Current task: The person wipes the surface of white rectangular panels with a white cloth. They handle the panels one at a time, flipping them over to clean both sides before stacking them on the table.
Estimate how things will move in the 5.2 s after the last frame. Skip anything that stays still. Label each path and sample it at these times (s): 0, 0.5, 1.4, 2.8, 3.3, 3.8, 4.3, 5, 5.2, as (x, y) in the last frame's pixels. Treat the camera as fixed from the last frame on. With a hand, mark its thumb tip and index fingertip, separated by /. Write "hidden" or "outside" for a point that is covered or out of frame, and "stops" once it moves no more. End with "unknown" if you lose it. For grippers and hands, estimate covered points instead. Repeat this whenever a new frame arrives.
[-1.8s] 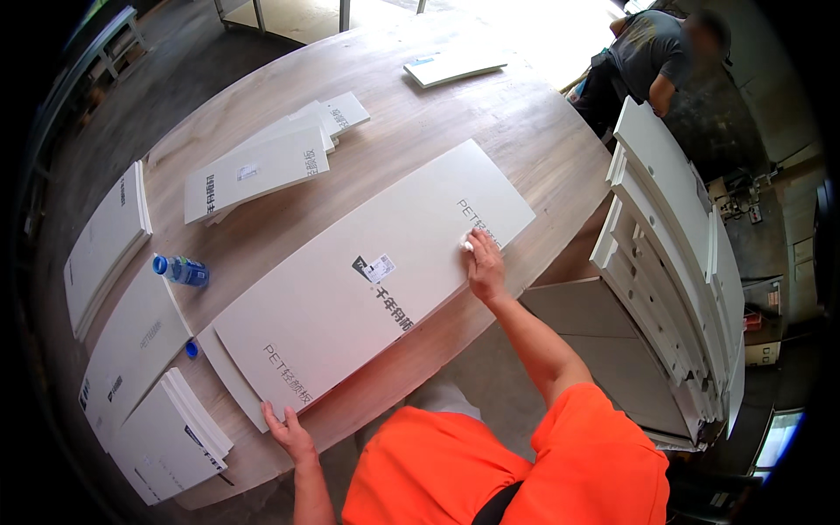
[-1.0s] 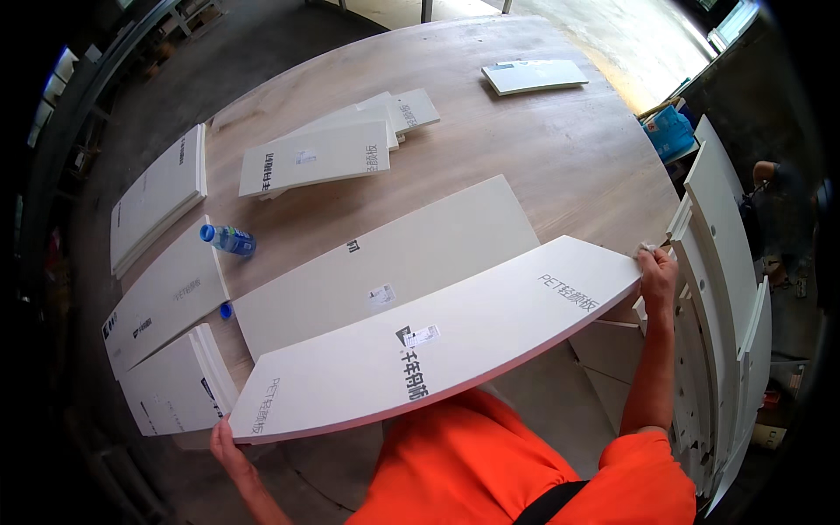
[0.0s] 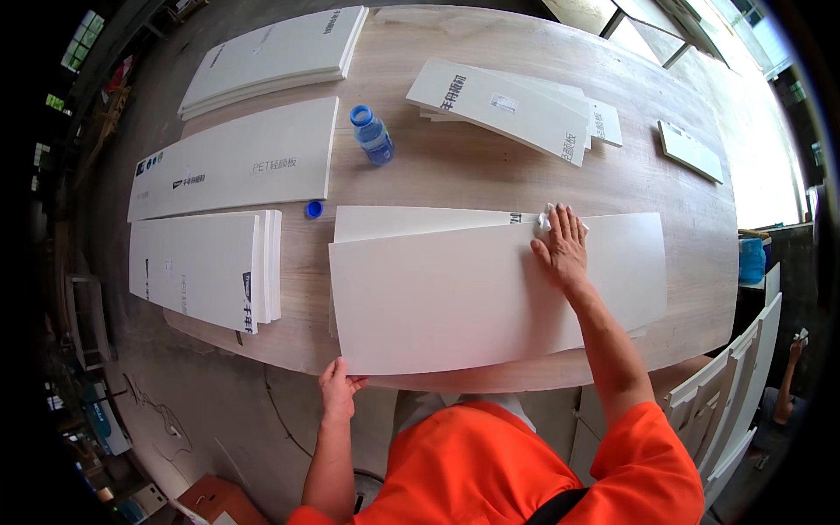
white cloth: (546, 220) (346, 261) (557, 330) (649, 266) (577, 276) (454, 287) (293, 257) (506, 228) (447, 219)
white panel with PET lettering on one side: (492, 294) (487, 294) (516, 304) (540, 285) (502, 288) (281, 292) (209, 259) stops
left hand: (340, 356)/(350, 356) (333, 349)/(362, 353) (311, 338)/(323, 335) (441, 288)/(424, 252) (333, 337)/(332, 339) (218, 318)/(218, 315) (195, 302)/(185, 303) (362, 301)/(337, 280) (359, 305)/(334, 285)
right hand: (534, 241)/(556, 210) (328, 313)/(331, 264) (530, 354)/(565, 321) (634, 267)/(655, 266) (655, 269)/(650, 278) (432, 283)/(443, 296) (280, 269)/(289, 277) (486, 239)/(515, 212) (410, 250)/(441, 204)

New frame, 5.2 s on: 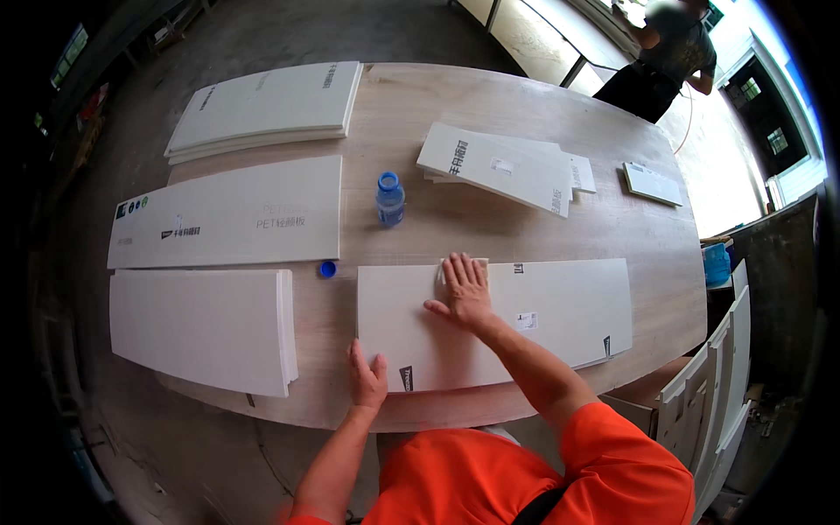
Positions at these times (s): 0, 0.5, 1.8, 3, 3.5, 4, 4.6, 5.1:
white cloth: (457, 272) (379, 329) (560, 274) (614, 348) (617, 378) (615, 330) (606, 264) (397, 277)
white panel with small black logos on one side: (499, 322) (499, 322) (499, 322) (516, 315) (494, 334) (522, 336) (484, 328) (495, 329)
left hand: (380, 359)/(353, 342) (349, 363)/(326, 344) (408, 329)/(395, 303) (343, 325)/(333, 321) (336, 340)/(329, 332) (264, 333)/(292, 327) (341, 370)/(325, 361) (361, 379)/(350, 370)
right hand: (426, 303)/(450, 259) (359, 358)/(355, 334) (539, 287)/(566, 265) (614, 343)/(615, 350) (614, 369)/(614, 372) (684, 296)/(670, 299) (609, 266)/(619, 259) (388, 300)/(406, 256)

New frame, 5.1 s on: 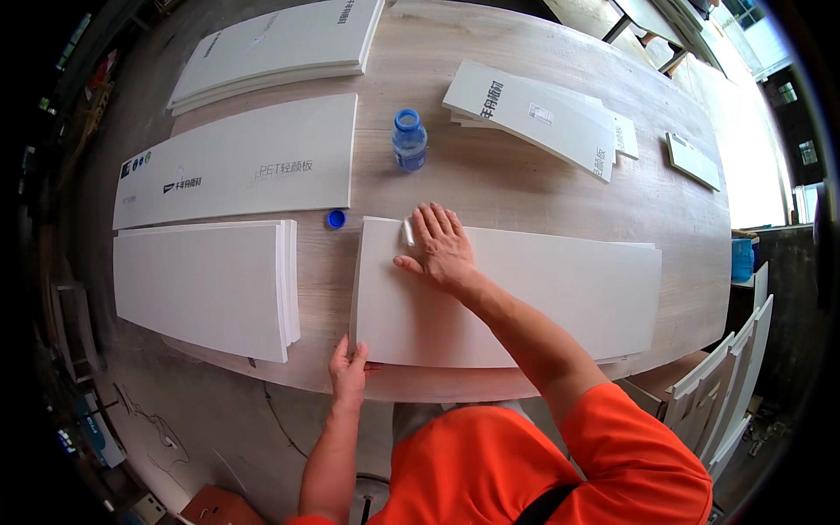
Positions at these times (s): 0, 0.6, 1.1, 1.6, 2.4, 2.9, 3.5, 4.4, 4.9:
white cloth: (412, 232) (374, 224) (529, 347) (493, 341) (638, 324) (641, 326) (524, 342) (365, 338) (374, 345)
white panel with small black logos on one side: (514, 297) (517, 288) (517, 288) (517, 288) (517, 288) (517, 288) (517, 288) (517, 288) (517, 277)
left hand: (364, 343)/(353, 330) (344, 341)/(361, 332) (319, 339)/(332, 330) (451, 283)/(445, 251) (444, 294)/(440, 259) (443, 290)/(440, 255) (350, 302)/(350, 287) (319, 359)/(322, 351) (372, 278)/(369, 281)
right hand: (400, 258)/(423, 209) (354, 250)/(381, 206) (506, 363)/(541, 333) (471, 363)/(503, 329) (619, 321)/(649, 314) (616, 320)/(647, 319) (481, 357)/(528, 334) (370, 382)/(368, 326) (379, 380)/(374, 334)

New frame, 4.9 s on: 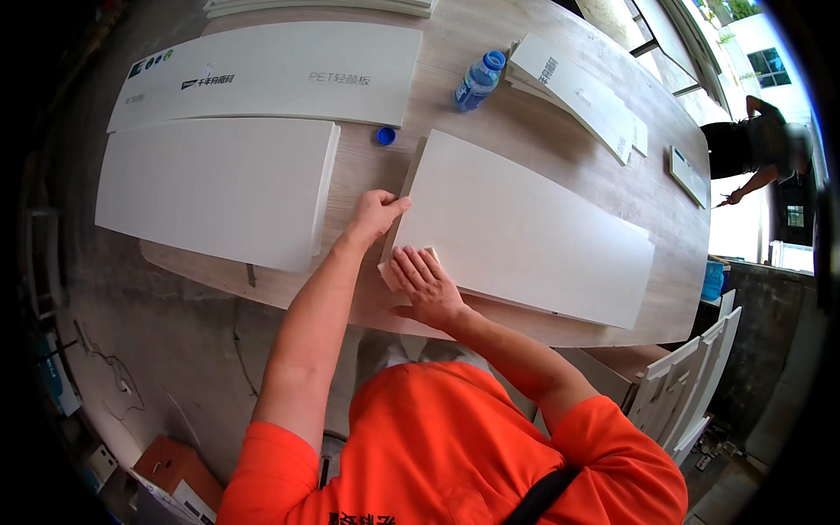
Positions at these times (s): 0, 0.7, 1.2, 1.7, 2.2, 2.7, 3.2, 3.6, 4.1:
white cloth: (398, 272) (629, 287) (586, 280) (509, 265) (374, 241) (333, 219) (333, 231) (342, 250) (325, 216)
white panel with small black logos on one side: (528, 234) (519, 247) (509, 235) (428, 233) (228, 190) (216, 195) (219, 202) (223, 222) (220, 204)
left hand: (408, 202)/(400, 207) (401, 262)/(388, 236) (389, 275)/(383, 291) (247, 289)/(253, 298) (115, 239)/(112, 246) (109, 208)/(107, 214) (112, 166)/(120, 175) (109, 184)/(118, 196) (110, 167)/(124, 179)
right hand: (396, 312)/(401, 259) (623, 285)/(637, 288) (637, 266)/(634, 269) (597, 268)/(595, 282) (347, 238)/(367, 256) (319, 206)/(326, 225) (324, 214)/(322, 226) (332, 232)/(331, 246) (301, 200)/(325, 210)

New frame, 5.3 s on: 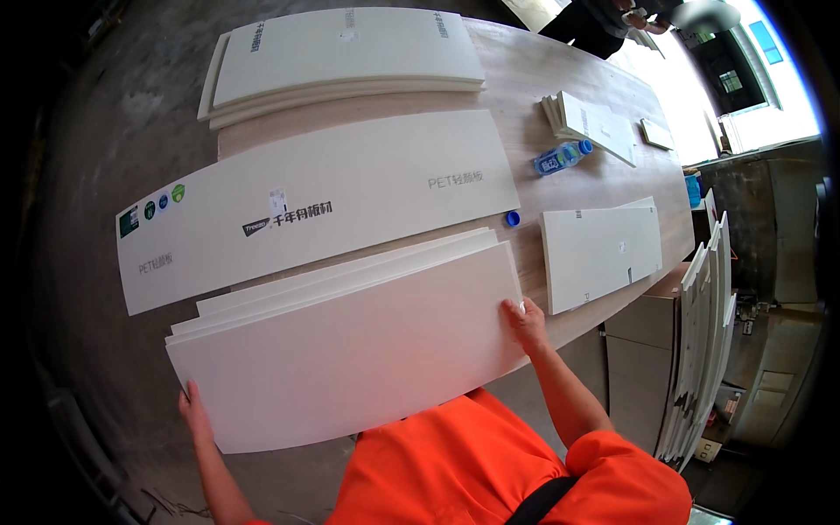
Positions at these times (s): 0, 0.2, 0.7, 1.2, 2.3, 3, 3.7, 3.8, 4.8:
white cloth: (521, 307) (519, 305) (514, 301) (513, 307) (524, 343) (523, 352) (517, 361) (515, 363) (473, 420)
white panel with small black logos on one side: (354, 352) (356, 347) (350, 337) (343, 333) (343, 310) (329, 289) (339, 294) (338, 295) (357, 337)
stack of white panels: (341, 270) (341, 270) (341, 270) (341, 270) (341, 270) (341, 270) (365, 395) (364, 396) (379, 380)
thin metal blade: hidden hidden hidden hidden hidden (514, 340) (563, 322) stops
left hand: (190, 382)/(192, 381) (188, 379)/(190, 378) (182, 367)/(186, 366) (180, 364)/(186, 362) (188, 408)/(209, 399) (255, 416)/(260, 415) (212, 404)/(217, 384) (213, 403)/(217, 383) (183, 328)/(185, 320)
right hand: (505, 300)/(505, 305) (503, 297)/(505, 303) (504, 292)/(501, 308) (507, 297)/(503, 313) (527, 312)/(520, 319) (511, 352)/(522, 355) (507, 324)/(499, 315) (507, 324)/(499, 316) (498, 394)/(474, 403)

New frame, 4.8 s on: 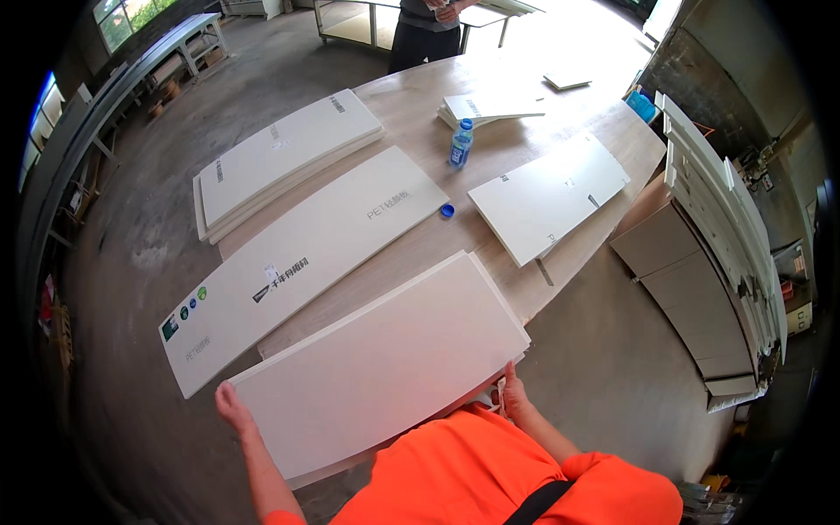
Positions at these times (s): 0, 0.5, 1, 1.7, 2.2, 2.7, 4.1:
white cloth: (500, 395) (488, 397) (496, 392) (501, 382) (416, 352) hidden (535, 310)
white panel with small black logos on one side: (378, 367) (399, 362) (405, 360) (390, 365) (368, 382) (341, 404) (375, 363)
stack of white panels: (383, 377) (415, 362) (415, 359) (383, 377) (356, 391) (326, 416) (374, 368)
left hand: (225, 384)/(226, 381) (406, 298)/(398, 303) (389, 289)/(393, 308) (334, 351)/(319, 358) (286, 464)/(266, 471) (307, 481)/(305, 456) (250, 436)/(274, 427)
right hand: (509, 361)/(496, 380) (483, 354)/(479, 373) (484, 347)/(483, 367) (495, 337)/(496, 358) (381, 346)/(396, 336) (291, 363)/(308, 357) (504, 273)/(504, 291)

